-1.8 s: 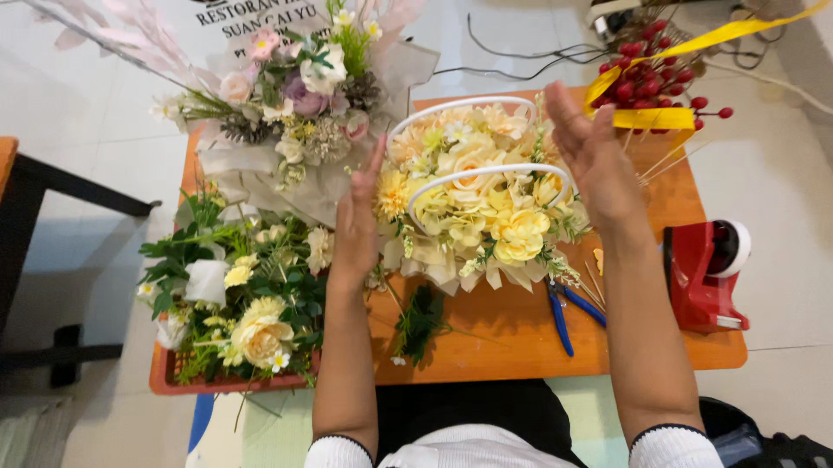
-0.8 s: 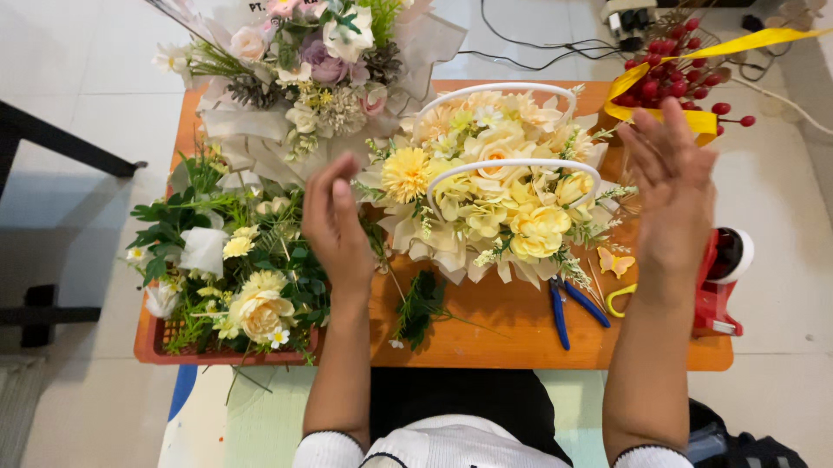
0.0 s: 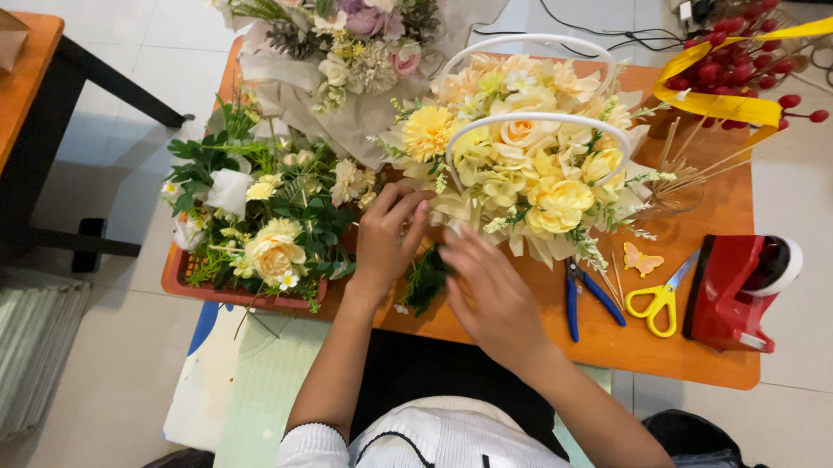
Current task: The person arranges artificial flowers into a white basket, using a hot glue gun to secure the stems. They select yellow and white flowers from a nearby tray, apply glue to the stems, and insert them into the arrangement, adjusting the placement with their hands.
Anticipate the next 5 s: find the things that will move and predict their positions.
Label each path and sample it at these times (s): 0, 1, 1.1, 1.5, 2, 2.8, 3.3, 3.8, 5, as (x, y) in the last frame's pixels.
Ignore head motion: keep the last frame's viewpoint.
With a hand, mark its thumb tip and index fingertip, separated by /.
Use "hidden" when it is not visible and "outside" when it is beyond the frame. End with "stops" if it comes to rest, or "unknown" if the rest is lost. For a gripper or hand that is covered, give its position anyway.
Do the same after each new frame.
white-handled basket of yellow flowers: (527, 156) (520, 150) (522, 151) (527, 147) (539, 148) (527, 147) (517, 138) (527, 141) (518, 143)
left hand: (426, 203)/(434, 196) (411, 179)/(410, 182) (424, 184)/(415, 179) (426, 163)/(425, 151) (431, 162)/(436, 125) (439, 170)/(427, 167) (459, 210)/(472, 192) (477, 209)/(502, 200) (503, 257)/(509, 234)
right hand: (450, 274)/(440, 248) (420, 265)/(415, 217) (418, 264)/(414, 215) (408, 268)/(405, 223) (419, 279)/(408, 260) (482, 267)/(466, 260) (577, 213)/(596, 184) (557, 234)/(548, 219) (605, 235)/(606, 224)

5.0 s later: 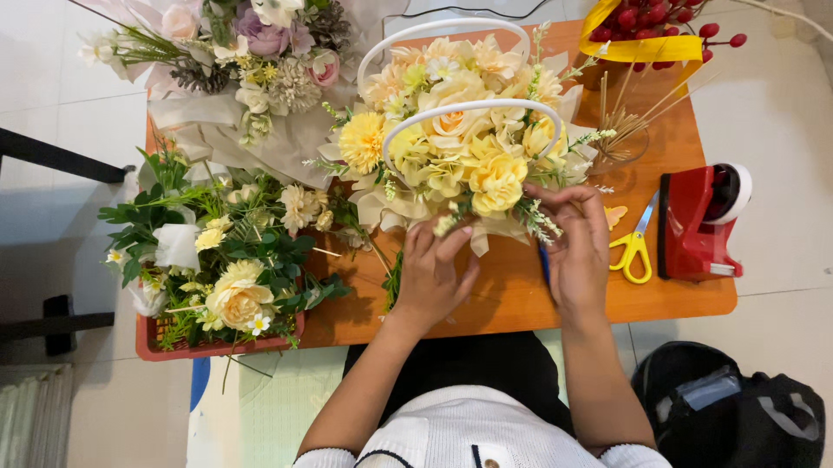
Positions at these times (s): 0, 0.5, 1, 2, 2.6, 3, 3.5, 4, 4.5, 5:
pale yellow flower with short stem: (239, 302) (239, 302) (239, 302) (239, 302) (239, 302) (239, 302) (239, 302) (240, 289) (184, 272) (213, 267)
left hand: (471, 253)/(469, 231) (470, 257)/(482, 224) (466, 260)/(473, 245) (365, 200)/(385, 181) (113, 335)/(128, 330) (59, 382)/(83, 371) outside/(17, 425) (76, 361)/(64, 340) (110, 352)/(114, 335) (120, 340)/(126, 323)
right hand: (561, 212)/(560, 201) (504, 208)/(516, 207) (489, 184)/(527, 186) (490, 207)/(511, 185) (520, 220)/(527, 222) (484, 281)/(481, 284) (291, 322)/(276, 320) (228, 281)/(228, 279) (181, 274)/(174, 271) (266, 287)/(250, 277)

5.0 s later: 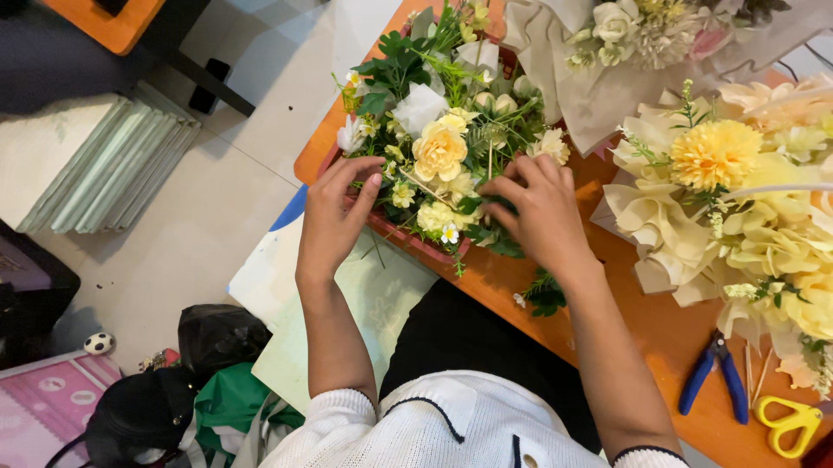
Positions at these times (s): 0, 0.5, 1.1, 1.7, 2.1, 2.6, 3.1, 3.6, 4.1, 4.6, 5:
pale yellow flower with short stem: (439, 152) (441, 151) (441, 164) (622, 250) (639, 252) (650, 252) (655, 275) (690, 322) (752, 332) outside outside
left hand: (379, 174)/(388, 161) (395, 171)/(406, 164) (390, 164)/(397, 170) (578, 219)/(609, 203) (639, 268)/(654, 251) (637, 263)/(643, 259) (681, 317)/(680, 300) (725, 372)/(738, 347) (772, 382)/(789, 388) outside outside
right hand: (489, 210)/(486, 192) (509, 199)/(492, 193) (473, 156)/(476, 160) (687, 262)/(670, 270) (709, 280)/(685, 296) (773, 392)/(735, 376) outside outside outside outside outside

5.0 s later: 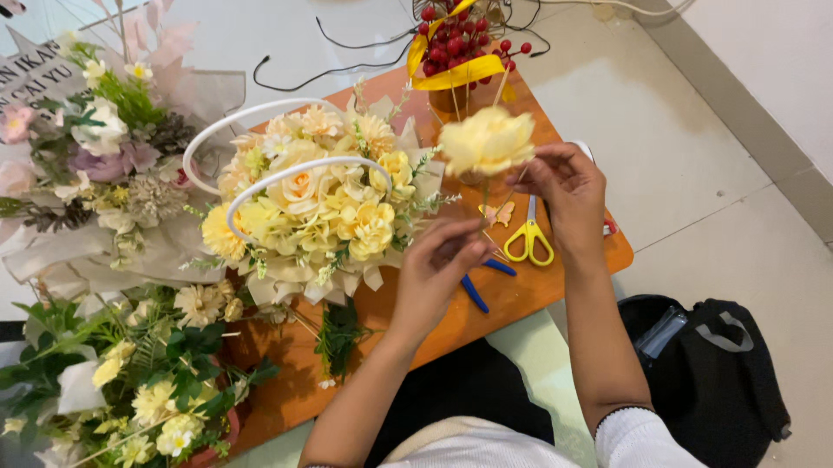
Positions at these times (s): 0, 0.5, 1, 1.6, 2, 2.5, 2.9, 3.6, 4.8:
pale yellow flower with short stem: (487, 143) (526, 119) (517, 134) (536, 154) (568, 164) (562, 159) (560, 155) (561, 154) (590, 137)
thin wooden skewer: (518, 182) (511, 241) (513, 244) (540, 248) (572, 248) (571, 247) (570, 245) (569, 244) (542, 229)
left hand: (489, 246)/(484, 220) (511, 214)/(503, 198) (518, 218)/(510, 205) (543, 231)/(539, 225) (575, 231)/(570, 228) (571, 227)/(566, 225) (569, 224)/(566, 223) (571, 221)/(565, 219) (542, 224)/(527, 204)
right hand: (532, 160)/(536, 151) (511, 226)/(518, 212) (511, 231)/(518, 221) (574, 218)/(579, 213) (595, 198)/(595, 201) (604, 198)/(606, 197) (612, 244)/(611, 243) (606, 252)/(607, 252) (551, 226)/(552, 225)

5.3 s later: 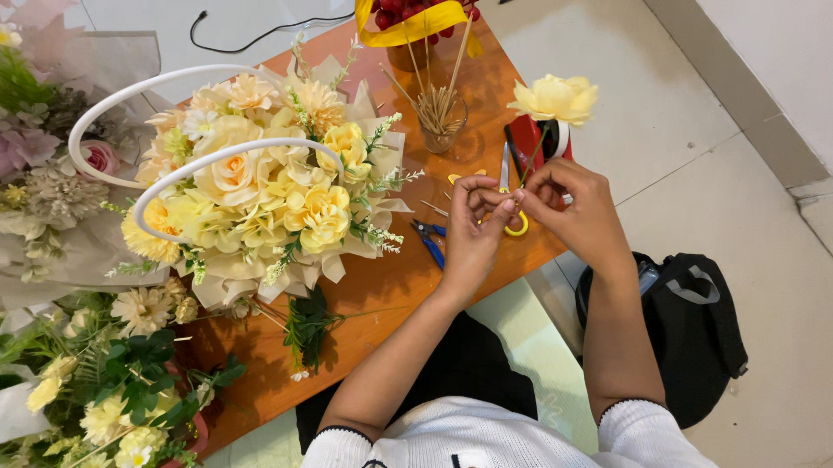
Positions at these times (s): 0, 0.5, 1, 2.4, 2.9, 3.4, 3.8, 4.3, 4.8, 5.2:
pale yellow flower with short stem: (553, 100) (554, 98) (567, 104) (534, 102) (524, 106) (530, 106) (540, 128) (521, 124) (531, 134) (536, 116)
thin wooden skewer: (510, 205) (515, 209) (499, 240) (488, 224) (486, 242) (479, 214) (477, 231) (467, 213) (475, 241) (475, 212)
left hand: (509, 201)/(494, 182) (511, 205)/(494, 186) (513, 214)/(498, 188) (496, 205)/(495, 191) (493, 217)/(500, 213) (479, 204)/(482, 209) (481, 236)/(485, 228) (471, 209)/(473, 221) (485, 224)/(485, 231) (483, 207)/(486, 212)
right hand: (515, 195)/(526, 197) (513, 193)/(513, 174) (522, 214)/(510, 202) (497, 188)/(504, 187) (496, 209)/(495, 212) (484, 195)/(489, 191) (486, 220)/(480, 218) (474, 201)/(477, 205) (485, 223)/(484, 218) (486, 203)/(492, 195)

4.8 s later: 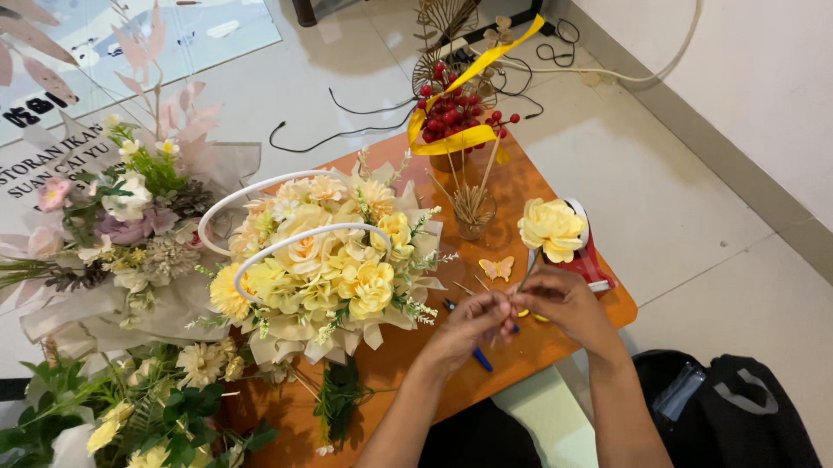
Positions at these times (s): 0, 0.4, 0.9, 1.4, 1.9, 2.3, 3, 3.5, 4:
pale yellow flower with short stem: (551, 229) (554, 214) (536, 214) (534, 207) (527, 212) (546, 221) (531, 219) (528, 212) (551, 222)
thin wooden skewer: (502, 320) (502, 293) (500, 321) (496, 316) (494, 310) (496, 333) (499, 330) (494, 303) (505, 340)
left hand: (511, 304)/(512, 311) (510, 289)/(513, 294) (508, 304)/(509, 306) (502, 294)/(506, 298) (502, 298)/(504, 297) (507, 308)/(509, 318) (505, 306)/(508, 315) (503, 299)/(508, 305) (515, 317)/(515, 328)
right hand: (511, 303)/(510, 298) (512, 285)/(517, 278) (508, 296)/(514, 292) (502, 290)/(509, 286) (501, 293)/(509, 288) (500, 306)/(504, 302) (500, 302)/(501, 299) (497, 293)/(507, 293) (510, 311)/(515, 309)

